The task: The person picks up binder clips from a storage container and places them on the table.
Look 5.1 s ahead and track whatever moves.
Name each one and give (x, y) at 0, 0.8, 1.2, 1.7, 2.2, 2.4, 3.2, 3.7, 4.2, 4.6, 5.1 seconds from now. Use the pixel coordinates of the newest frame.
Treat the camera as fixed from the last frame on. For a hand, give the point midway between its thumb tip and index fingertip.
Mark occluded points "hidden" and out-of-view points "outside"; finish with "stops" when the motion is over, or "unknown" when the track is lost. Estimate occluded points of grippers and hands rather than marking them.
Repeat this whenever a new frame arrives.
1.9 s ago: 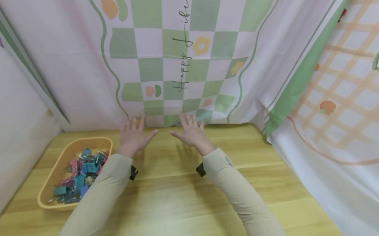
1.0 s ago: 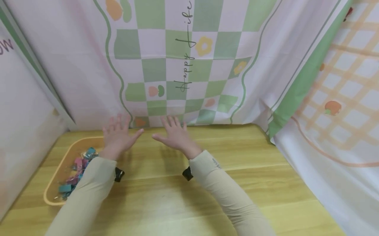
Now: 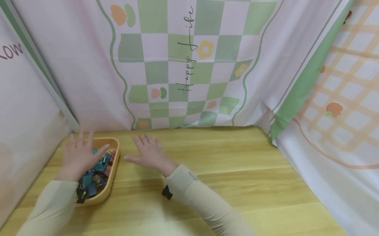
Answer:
orange plastic basket of binder clips: (88, 170) (88, 170) (88, 170) (89, 171) (89, 171) (91, 170) (116, 168) (139, 166) (155, 167) (160, 167) (160, 167)
left hand: (109, 137) (84, 154) (78, 160) (80, 165) (83, 167) (84, 166) (109, 162) (132, 162) (147, 163) (150, 164) unknown
right hand: (136, 146) (119, 165) (114, 170) (113, 174) (113, 174) (115, 174) (143, 171) (167, 169) (183, 169) (187, 170) unknown

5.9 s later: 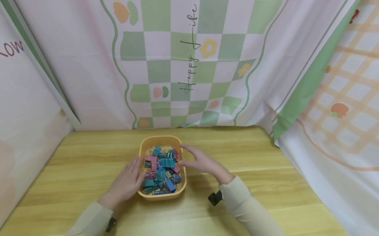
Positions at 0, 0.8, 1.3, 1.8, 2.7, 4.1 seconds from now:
teal binder clip: (168, 163) (168, 163) (168, 163) (167, 163) (169, 158) (192, 145)
right hand: (187, 153) (174, 145) (172, 151) (173, 154) (178, 146) (207, 138)

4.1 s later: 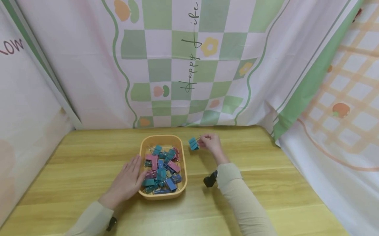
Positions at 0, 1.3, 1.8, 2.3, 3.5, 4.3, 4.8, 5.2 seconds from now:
right hand: (208, 138) (211, 142) (215, 134) (202, 128) (172, 146) (171, 153) (172, 154) (174, 153)

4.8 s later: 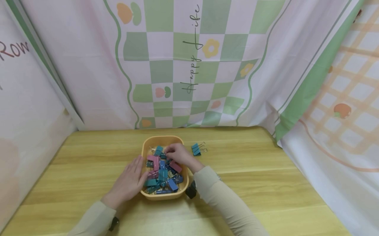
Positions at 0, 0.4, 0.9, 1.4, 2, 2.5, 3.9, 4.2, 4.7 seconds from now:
teal binder clip: hidden (168, 159) (168, 154) (173, 145) (186, 137) (201, 133) (212, 147) stops
right hand: (173, 154) (176, 153) (177, 147) (183, 138) (200, 128) (216, 125) (227, 141) (226, 142) (228, 138)

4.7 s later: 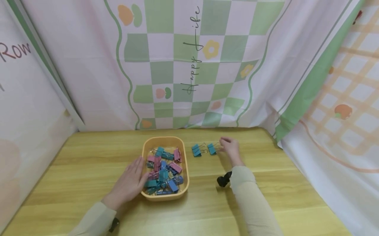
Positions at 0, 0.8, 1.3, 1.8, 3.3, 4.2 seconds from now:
right hand: (229, 139) (210, 126) (190, 134) (171, 150) (159, 165) (171, 152)

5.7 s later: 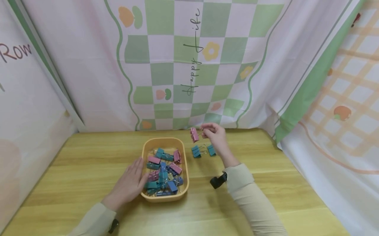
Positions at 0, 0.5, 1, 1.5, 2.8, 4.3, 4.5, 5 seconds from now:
pink binder clip: (194, 134) (209, 133) (223, 138) (225, 145) (226, 150) hidden (226, 151) (226, 151)
right hand: (210, 128) (227, 127) (239, 133) (241, 139) (244, 144) (204, 130) (194, 134) (174, 149)

